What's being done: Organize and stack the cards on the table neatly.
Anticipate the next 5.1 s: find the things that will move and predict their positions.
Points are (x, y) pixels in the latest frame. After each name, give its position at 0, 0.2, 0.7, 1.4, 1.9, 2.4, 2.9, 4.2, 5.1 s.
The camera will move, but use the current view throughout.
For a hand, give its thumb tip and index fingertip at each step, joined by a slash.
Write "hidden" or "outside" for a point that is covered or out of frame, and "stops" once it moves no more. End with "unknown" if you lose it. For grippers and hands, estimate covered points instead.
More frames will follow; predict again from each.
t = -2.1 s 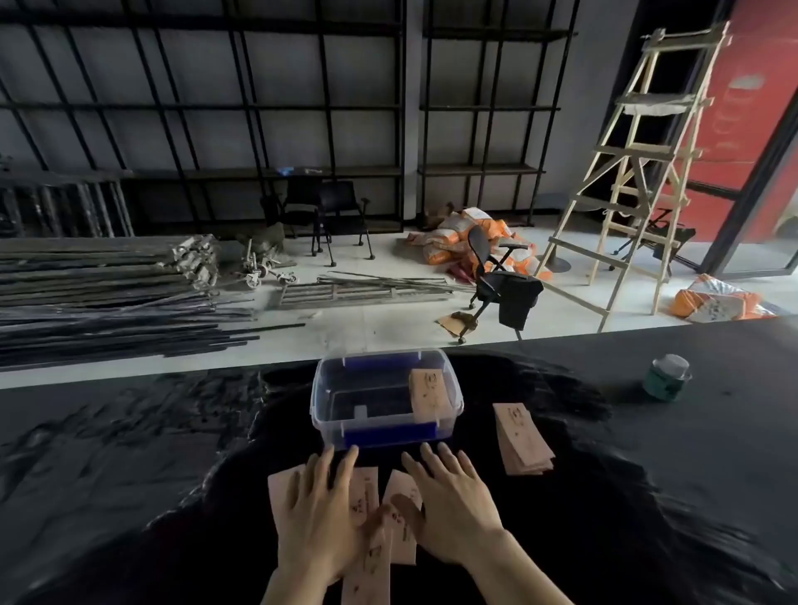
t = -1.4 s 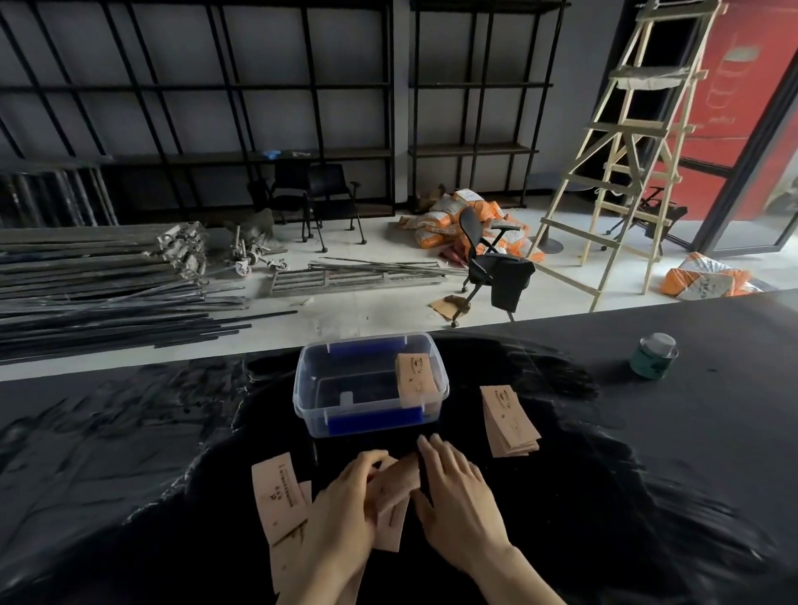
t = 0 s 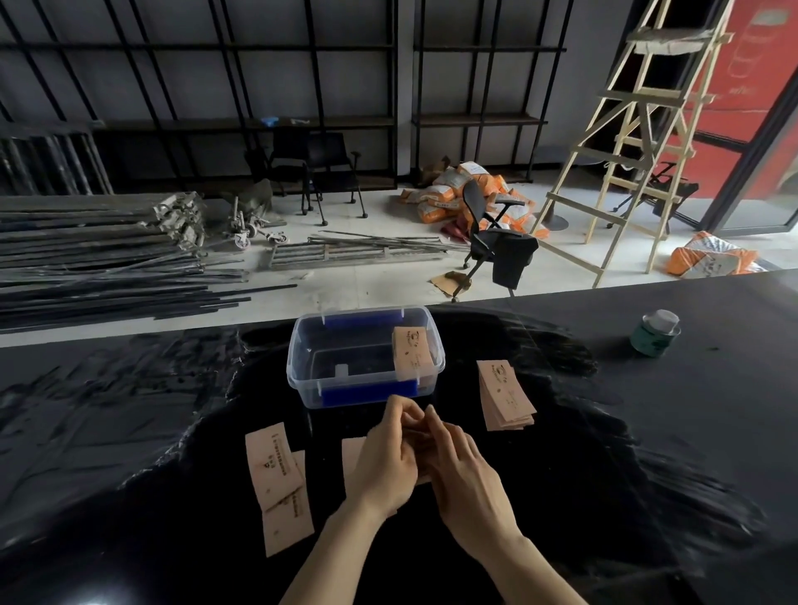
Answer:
stack of tan cards: (419, 459) (412, 468) (423, 449) (417, 446) (390, 446) (375, 451) (376, 450) (358, 442) (412, 432)
tan printed card: (357, 472) (357, 472) (377, 471) hidden hidden hidden hidden hidden hidden
tan printed card: (272, 464) (272, 464) (272, 464) (272, 464) (270, 448) (310, 445) hidden hidden hidden
left hand: (415, 435)/(426, 419) (351, 436)/(353, 417) (376, 482)/(350, 438) (384, 427)/(407, 409) (295, 439)/(250, 431) (302, 461)/(308, 428) (354, 427)/(364, 412) (336, 449)/(339, 411) (404, 445)/(415, 413)
right hand: (426, 476)/(430, 407) (436, 474)/(432, 444) (425, 481)/(435, 431) (436, 459)/(432, 409) (409, 450)/(407, 419) (389, 449)/(388, 414) (385, 464)/(382, 414) (382, 448)/(382, 417) (430, 442)/(414, 418)

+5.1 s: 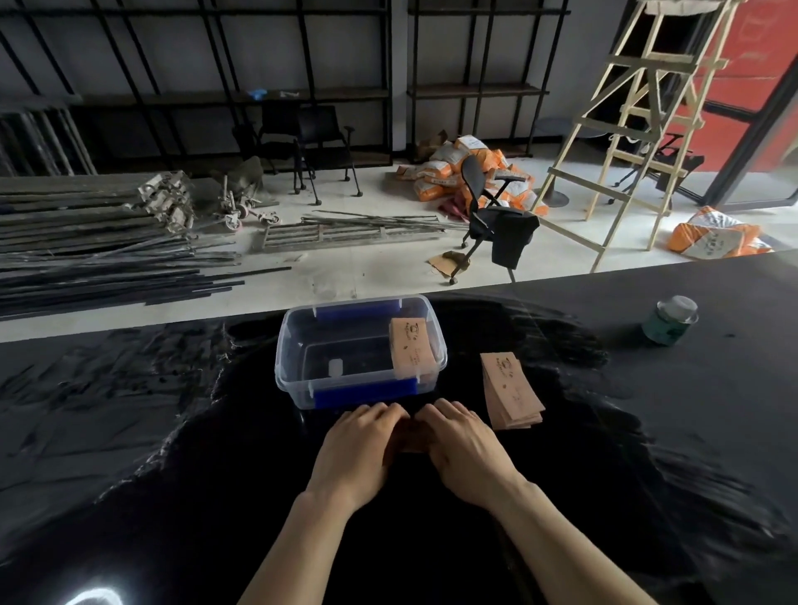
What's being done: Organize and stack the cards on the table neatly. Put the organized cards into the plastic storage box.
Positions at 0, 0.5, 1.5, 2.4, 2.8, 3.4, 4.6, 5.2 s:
stack of tan cards: (410, 435) (509, 362) (443, 387) (410, 415) (409, 418) (386, 442) (371, 445) (374, 437)
left hand: (402, 447)/(414, 413) (505, 383)/(492, 373) (451, 418)/(438, 387) (368, 398)/(390, 396) (377, 402)/(412, 407) (374, 474)/(375, 424) (326, 429)/(347, 423) (368, 456)/(383, 407)
right hand: (430, 444)/(412, 419) (512, 382)/(516, 367) (452, 412)/(448, 380) (453, 385)/(403, 397) (448, 395)/(392, 408) (464, 379)/(421, 385) (402, 405)/(392, 424) (390, 398)/(386, 410)

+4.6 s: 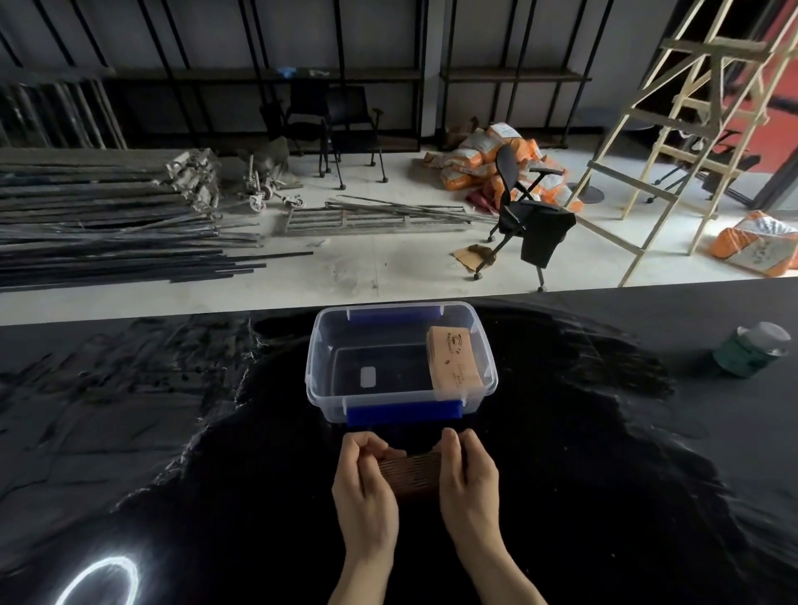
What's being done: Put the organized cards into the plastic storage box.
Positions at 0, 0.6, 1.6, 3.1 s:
stack of tan cards: (413, 475) (418, 468) (342, 409) (407, 418)
clear plastic box with blue latches: (400, 362) (400, 362) (402, 362) (384, 416)
left hand: (363, 451)/(388, 448) (410, 487)/(428, 433) (337, 401)/(334, 396) (412, 409)/(379, 397)
right hand: (449, 431)/(437, 453) (440, 426)/(433, 438) (391, 424)/(394, 373) (506, 431)/(523, 387)

